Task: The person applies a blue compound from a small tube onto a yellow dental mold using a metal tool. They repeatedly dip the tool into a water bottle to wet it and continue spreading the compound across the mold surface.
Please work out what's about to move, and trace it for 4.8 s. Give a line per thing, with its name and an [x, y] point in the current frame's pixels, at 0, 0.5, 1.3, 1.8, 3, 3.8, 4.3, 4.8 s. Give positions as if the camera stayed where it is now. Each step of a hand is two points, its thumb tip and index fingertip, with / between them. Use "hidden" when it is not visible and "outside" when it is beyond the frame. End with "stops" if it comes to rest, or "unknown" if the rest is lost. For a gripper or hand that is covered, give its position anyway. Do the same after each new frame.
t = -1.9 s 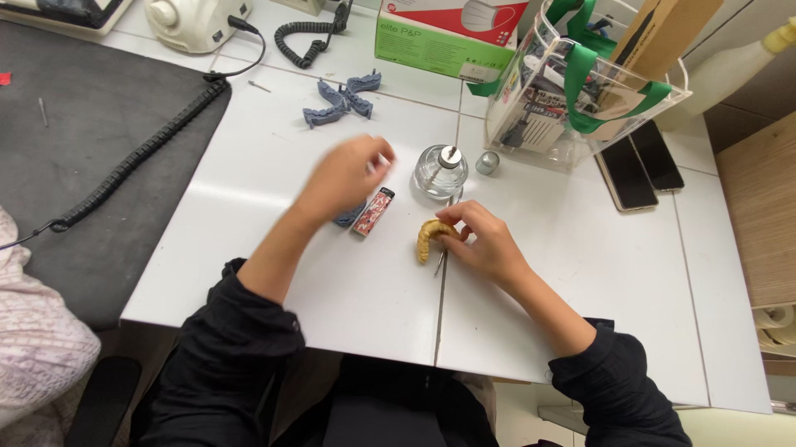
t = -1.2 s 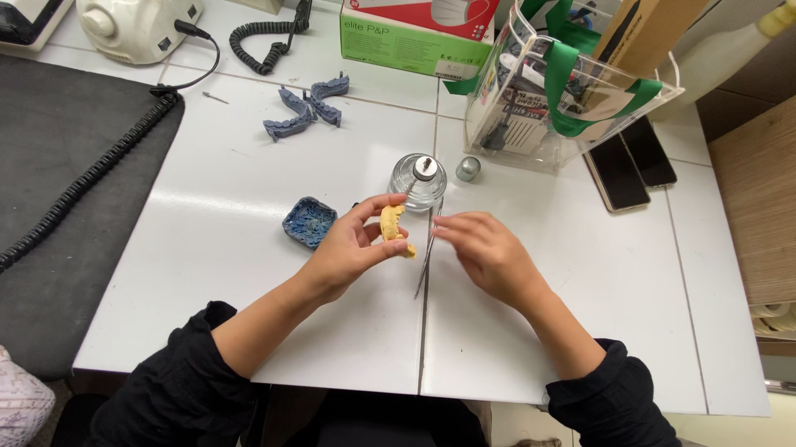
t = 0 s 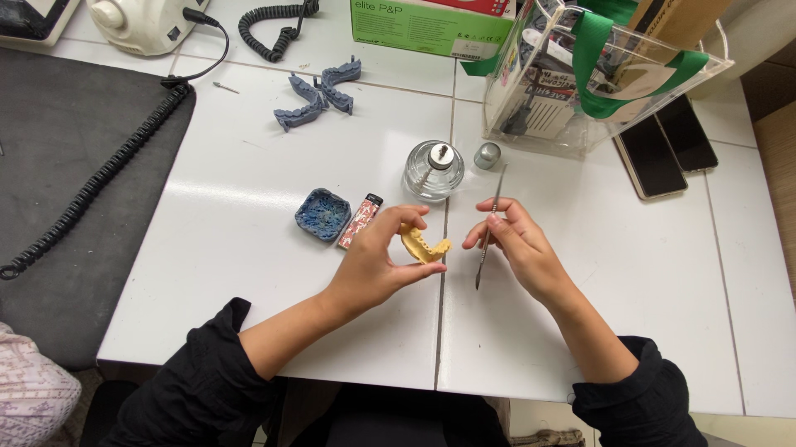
yellow dental mold: [423, 246] [431, 267] [427, 282] stops
thin metal wax tool: [490, 226] [484, 231] [462, 253] stops
red patterned lighter: [359, 221] [359, 221] [394, 204] [444, 235] [467, 155] [473, 156] [462, 162] [463, 163]
left hand: [440, 270]/[422, 226] [439, 287]/[433, 233] [396, 214]/[395, 196] [419, 222]/[420, 213] [426, 241]/[415, 244] [428, 245]/[415, 249] [438, 264]/[420, 267] [438, 265]/[420, 269]
right hand: [495, 216]/[478, 208] [482, 226]/[479, 216] [472, 215]/[473, 215] [439, 243]/[424, 222] [475, 135]/[469, 185] [481, 136]/[489, 183] [466, 142]/[487, 187] [469, 142]/[487, 187]

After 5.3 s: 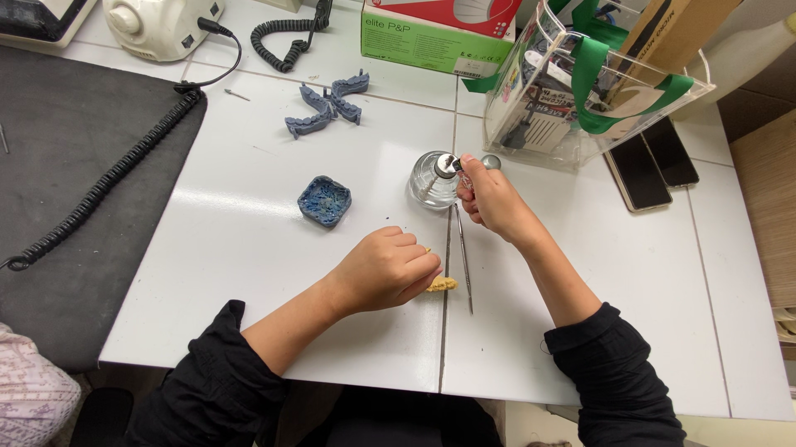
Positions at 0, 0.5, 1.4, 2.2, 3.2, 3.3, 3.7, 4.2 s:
red patterned lighter: [464, 175] [463, 175] [468, 178] [596, 240] stops
left hand: [438, 270]/[419, 274] [436, 269]/[417, 272] [431, 263]/[414, 266] [424, 248]/[407, 254] [421, 244]/[407, 248] [421, 240]/[407, 244] [410, 218]/[400, 225] [405, 212]/[391, 222]
right hand: [467, 154]/[478, 192] [465, 158]/[476, 198] [469, 154]/[478, 201] [648, 364]/[620, 339] [653, 253]/[594, 235] [595, 227]/[562, 236] [498, 158]/[486, 141] [459, 240]/[471, 241]

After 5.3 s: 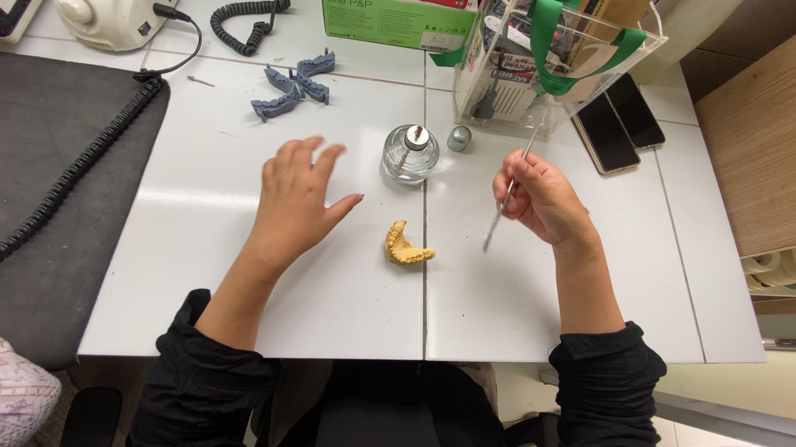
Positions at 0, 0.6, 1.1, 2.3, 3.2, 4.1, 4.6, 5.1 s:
thin metal wax tool: [511, 186] [501, 209] [502, 136] [482, 145] [481, 146] [479, 146] [480, 146] [474, 180]
square dish of blue wax: hidden [339, 186] [350, 198] [386, 195] stops
left hand: [354, 198]/[335, 142] [348, 214]/[326, 162] [358, 227]/[337, 172] [362, 202]/[362, 171] [345, 191]/[359, 183] [393, 213]/[384, 171] [405, 237]/[375, 170] [385, 229]/[383, 170]
right hand: [520, 153]/[512, 169] [517, 172]/[505, 195] [516, 136]/[510, 131] [489, 150]/[490, 140] [486, 151]/[487, 140] [483, 152]/[484, 141] [488, 152]/[486, 143] [474, 182]/[483, 175]

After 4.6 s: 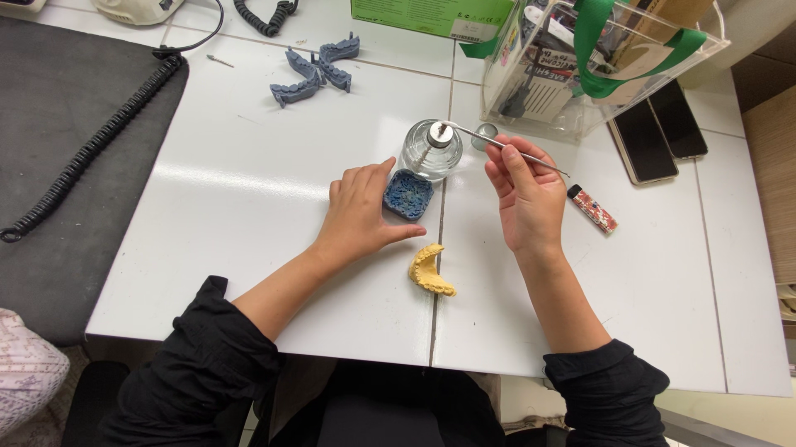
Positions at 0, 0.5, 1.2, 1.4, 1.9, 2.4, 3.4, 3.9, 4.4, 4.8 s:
yellow dental mold: [428, 271] [428, 271] [428, 271] [428, 271] [428, 271] [428, 271] [435, 266] [422, 213] [395, 149] [393, 151]
thin metal wax tool: [507, 148] [498, 184] [474, 184] [474, 184] [473, 183] [492, 167] [526, 120] [519, 119] [517, 120] [525, 122]
square dish of blue wax: [407, 195] [401, 194] [402, 197] [402, 197] [403, 197] [400, 196] [385, 181] stops
left hand: [419, 233]/[393, 162] [399, 224]/[402, 163] [401, 227]/[403, 169] [401, 227]/[403, 169] [401, 226]/[406, 171] [402, 227]/[395, 166] [436, 287]/[444, 230] [430, 234]/[430, 185] [416, 165]/[390, 106] [417, 172]/[384, 115]
right hand: [512, 151]/[511, 141] [495, 181]/[505, 175] [462, 182]/[476, 179] [461, 183]/[474, 179] [460, 182]/[473, 178] [487, 165]/[500, 159] [509, 113]/[529, 112] [505, 112]/[523, 112] [507, 113]/[523, 112] [513, 114]/[529, 113]

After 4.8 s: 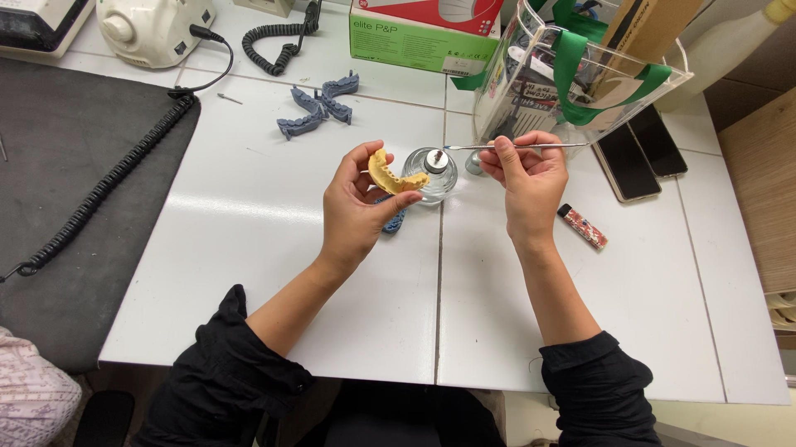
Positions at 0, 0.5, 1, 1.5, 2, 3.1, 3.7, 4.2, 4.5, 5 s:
yellow dental mold: [392, 176] [402, 181] [405, 185] [406, 187] [413, 199] [437, 254] stops
thin metal wax tool: [515, 147] [513, 148] [516, 151] [516, 154] [532, 160] [554, 243] stops
left hand: [415, 196]/[383, 144] [424, 203]/[390, 149] [427, 207]/[396, 151] [429, 208]/[397, 153] [435, 219]/[406, 172] [462, 282]/[437, 229] stops
right hand: [503, 139]/[518, 139] [501, 142]/[517, 141] [502, 146]/[516, 146] [498, 148]/[512, 149] [511, 155]/[521, 154] [524, 239]/[541, 233] [518, 241]/[534, 236] stops

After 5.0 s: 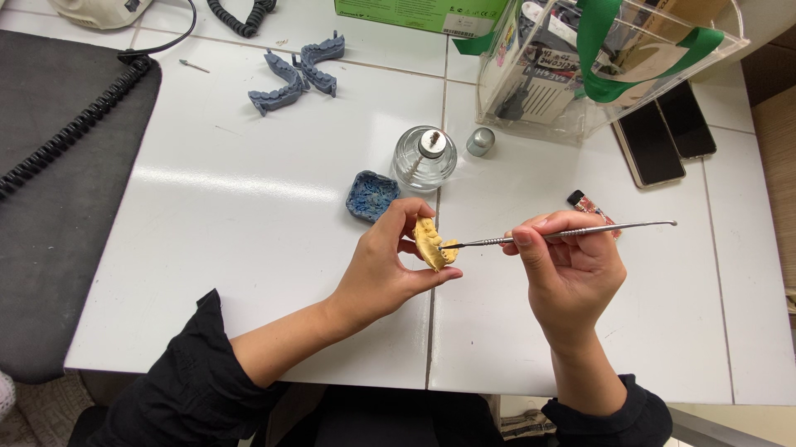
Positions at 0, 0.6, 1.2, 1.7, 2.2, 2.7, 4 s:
yellow dental mold: [433, 245] [432, 246] [432, 245] [432, 246] [433, 247] [435, 248] [407, 197]
thin metal wax tool: [557, 235] [558, 233] [557, 233] [557, 234] [556, 233] [556, 233] [520, 165]
left hand: [459, 275]/[433, 216] [460, 275]/[434, 218] [459, 276]/[432, 216] [459, 277]/[433, 218] [459, 277]/[432, 217] [460, 278]/[435, 218] [417, 217]/[408, 168]
right hand: [523, 230]/[540, 223] [522, 228]/[540, 223] [522, 229]/[541, 224] [522, 227]/[540, 223] [521, 229]/[540, 224] [522, 228]/[541, 223] [510, 163]/[508, 149]

